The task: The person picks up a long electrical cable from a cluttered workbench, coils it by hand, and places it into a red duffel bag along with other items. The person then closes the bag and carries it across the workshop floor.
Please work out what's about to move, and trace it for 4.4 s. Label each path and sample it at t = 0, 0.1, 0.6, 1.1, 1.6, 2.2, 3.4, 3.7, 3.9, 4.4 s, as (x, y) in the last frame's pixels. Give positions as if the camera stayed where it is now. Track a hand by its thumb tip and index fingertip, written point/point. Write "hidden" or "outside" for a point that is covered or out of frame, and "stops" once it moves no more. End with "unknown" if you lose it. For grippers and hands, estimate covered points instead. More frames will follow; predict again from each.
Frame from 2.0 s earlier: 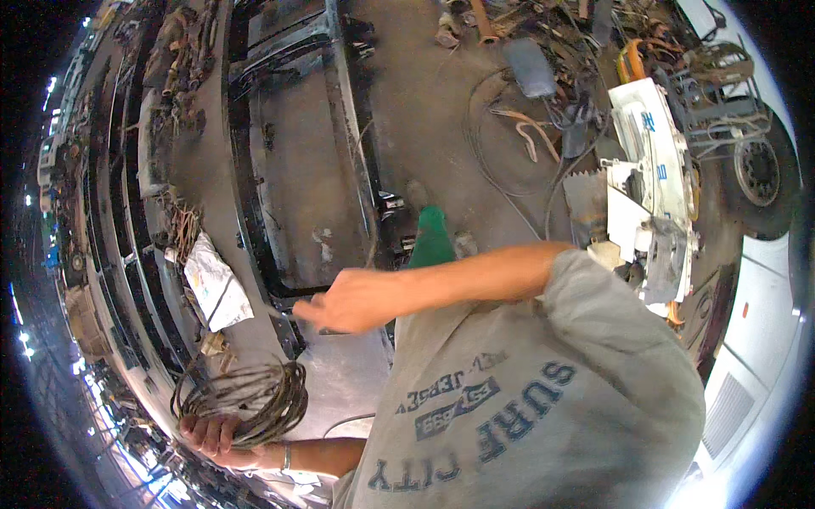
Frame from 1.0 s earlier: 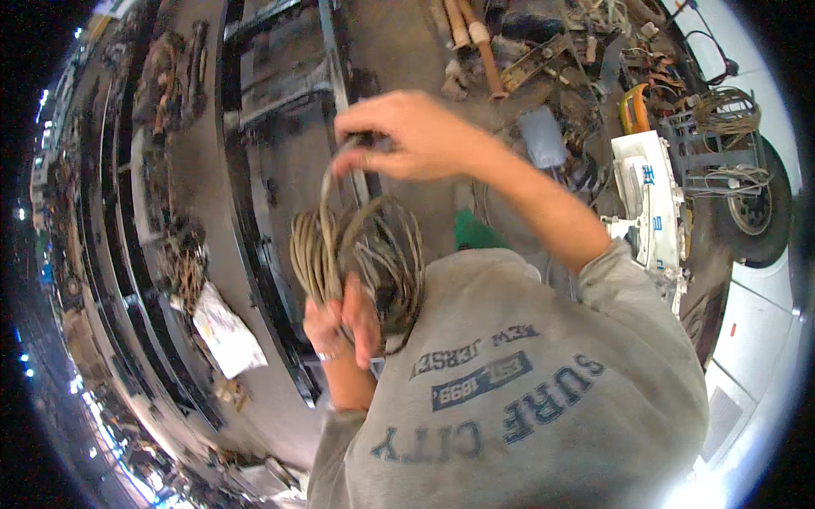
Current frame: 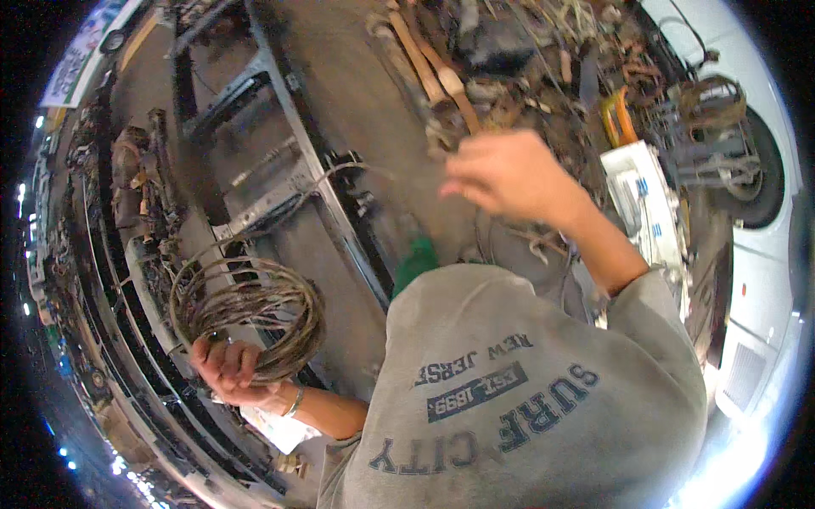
long grey-black electrical cable: (250, 318) (232, 279) (234, 185) (207, 115) (156, 73) outside outside outside outside outside
left hand: (202, 365)/(196, 349) (198, 318)/(197, 297) (189, 205)/(205, 221) (126, 114)/(129, 109) (112, 94)/(108, 94) (194, 5)/(208, 6) outside (135, 2)/(132, 3) outside outside
right hand: (451, 199)/(471, 182) (411, 236)/(429, 217) (197, 149)/(216, 109) (281, 95)/(295, 96) (320, 31)/(319, 29) outside outside outside outside outside

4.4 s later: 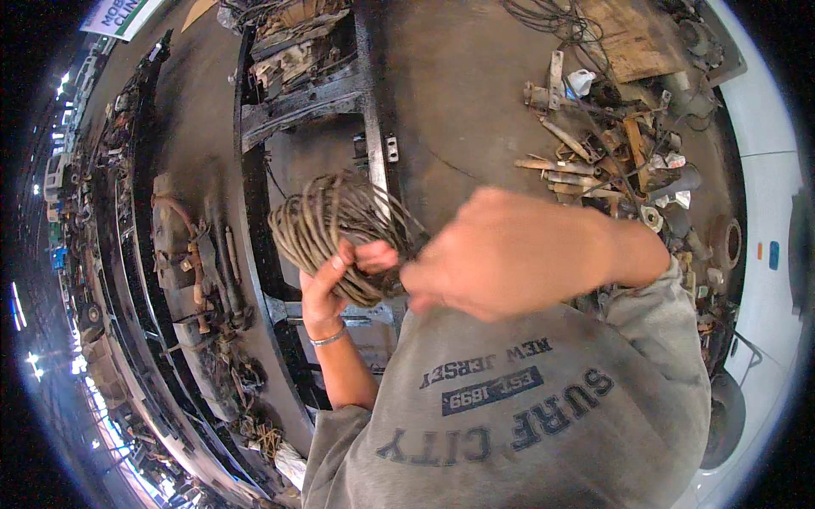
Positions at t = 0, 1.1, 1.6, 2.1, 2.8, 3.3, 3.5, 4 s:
long grey-black electrical cable: (341, 232) (377, 184) (403, 249) (313, 295) (359, 96) outside outside outside
left hand: (333, 261)/(345, 248) (377, 206)/(388, 194) (369, 293)/(387, 289) (201, 341)/(211, 337) (306, 122)/(317, 107) (381, 12)/(411, 27) outside/(410, 15) outside
right hand: (436, 302)/(445, 282) (455, 302)/(469, 281) (427, 102)/(440, 100) (521, 219)/(521, 216) (547, 139)/(523, 120) outside outside (488, 41)/(496, 48)

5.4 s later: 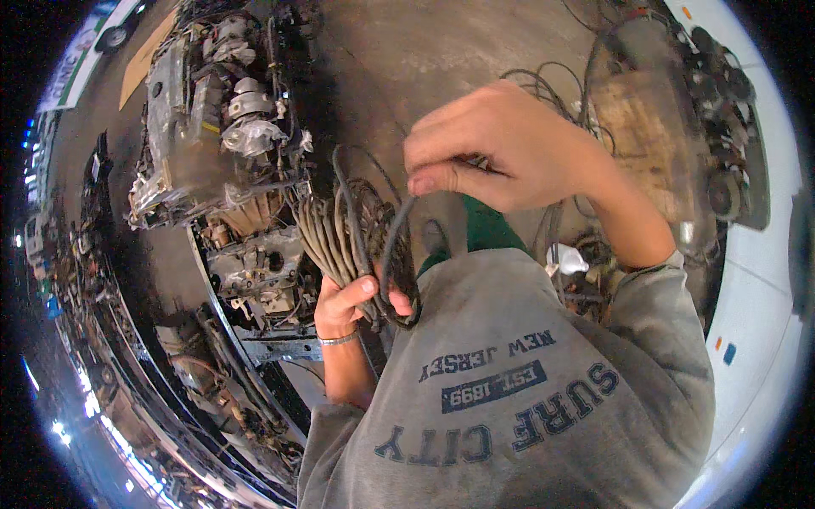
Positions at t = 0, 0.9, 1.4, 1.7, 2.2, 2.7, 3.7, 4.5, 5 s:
long grey-black electrical cable: (357, 242) (392, 47) (319, 124) (200, 197) outside outside outside hidden hidden
left hand: (364, 283)/(385, 274) (311, 91)/(342, 102) (199, 150)/(205, 133) (86, 235)/(73, 230) (211, 12)/outside outside unknown
right hand: (416, 186)/(430, 175) outside (380, 75)/(398, 76) (514, 112)/(515, 109) outside outside outside unknown

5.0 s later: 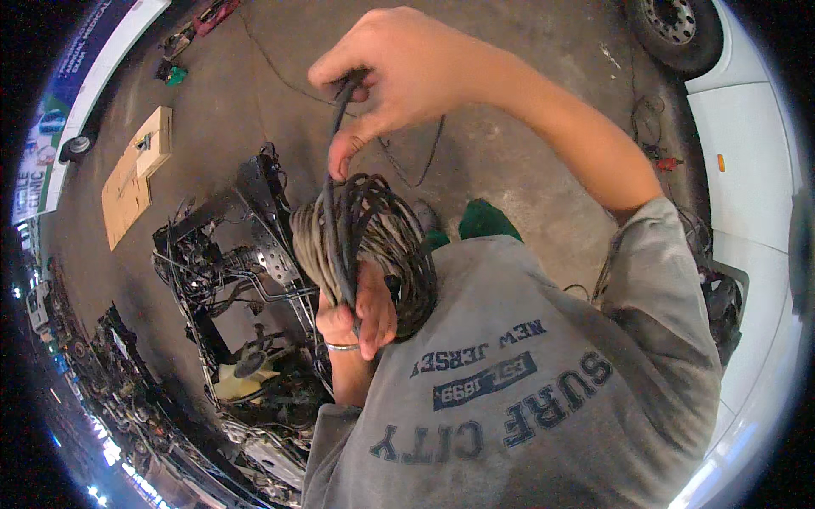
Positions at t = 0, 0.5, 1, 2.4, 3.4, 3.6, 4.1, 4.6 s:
long grey-black electrical cable: (365, 252) (195, 244) (209, 42) (141, 25) outside outside (140, 1) outside
left hand: (320, 319)/(356, 297) (88, 276)/(84, 270) (145, 113)/(149, 103) (99, 55)/(97, 55) outside outside unknown
right hand: (329, 158)/(358, 103) (400, 131)/(409, 128) outside outside outside outside outside outside

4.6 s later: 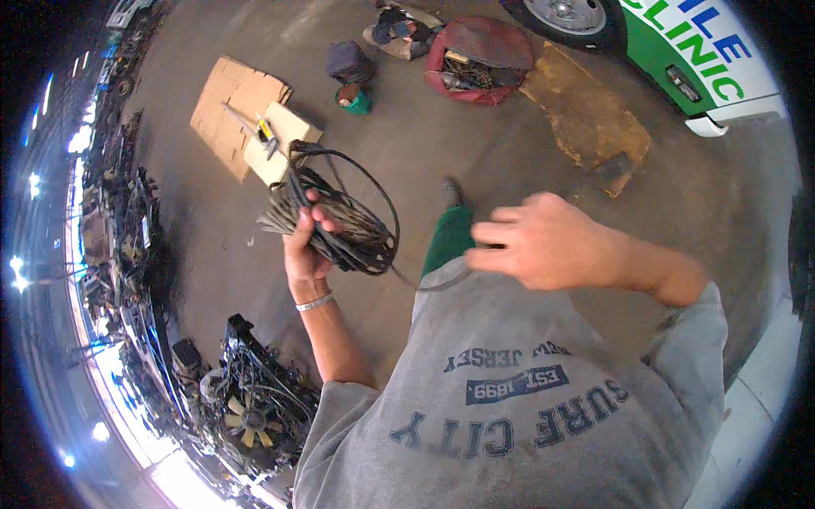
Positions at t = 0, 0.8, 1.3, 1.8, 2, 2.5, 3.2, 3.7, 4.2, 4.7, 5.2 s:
long grey-black electrical cable: (334, 219) (382, 44) outside outside outside (268, 44) (384, 40) (419, 52) (395, 54) (428, 55) (442, 65)
left hand: (296, 215)/(307, 196) (356, 70)/(377, 79) (429, 40)/(437, 44) (399, 4)/(418, 14) outside (201, 46)/(190, 44) (383, 53)/(390, 59) (392, 45)/(395, 47) (353, 52)/(353, 45) (440, 55)/(441, 53) (440, 65)/(447, 67)
right hand: (511, 261)/(487, 251) (372, 8)/outside outside outside outside (482, 52)/(492, 53) (408, 28)/(412, 29) (448, 37)/(454, 40) (484, 62)/(481, 61) (450, 57)/(448, 55) (478, 60)/(474, 45)

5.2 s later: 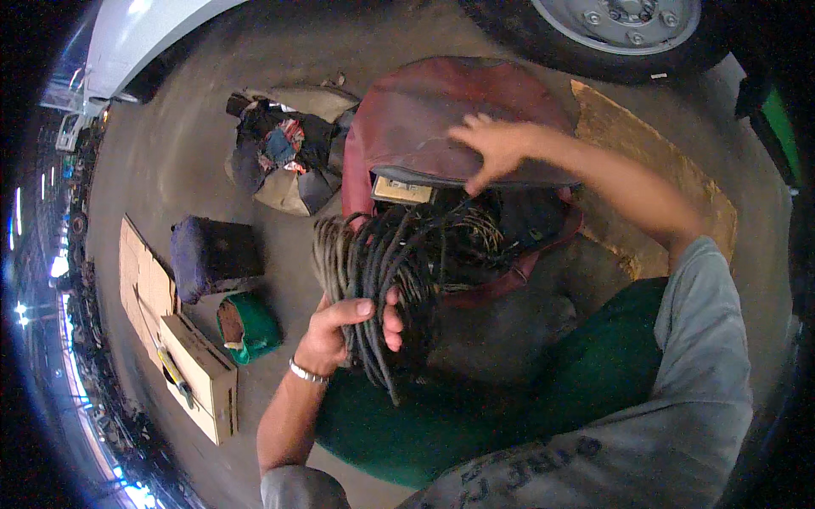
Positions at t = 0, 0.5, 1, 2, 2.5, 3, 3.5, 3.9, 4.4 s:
long grey-black electrical cable: (376, 293) (388, 320) (405, 332) (364, 326) (443, 185) (425, 169) (433, 184) (424, 170) (437, 183)
red duffel bag: (461, 178) (462, 193) (464, 207) stops
yellow and grey power outlet box: (402, 190) (402, 190) (402, 190) (411, 55) (566, 65) (580, 99) (586, 73) (587, 73) (535, 129)
left hand: (366, 303)/(396, 289) (372, 303)/(402, 295) (440, 326)/(455, 319) (370, 303)/(384, 299) (506, 206)/(499, 211) (474, 207)/(461, 211) (487, 215)/(465, 217) (477, 215)/(459, 197) (480, 234)/(465, 218)
right hand: (470, 180)/(447, 136) (628, 138)/(593, 125) (579, 199)/(565, 186) (419, 92)/(385, 4) (546, 78)/outside (566, 103)/outside (561, 55)/outside (568, 58)/outside (526, 138)/(473, 53)

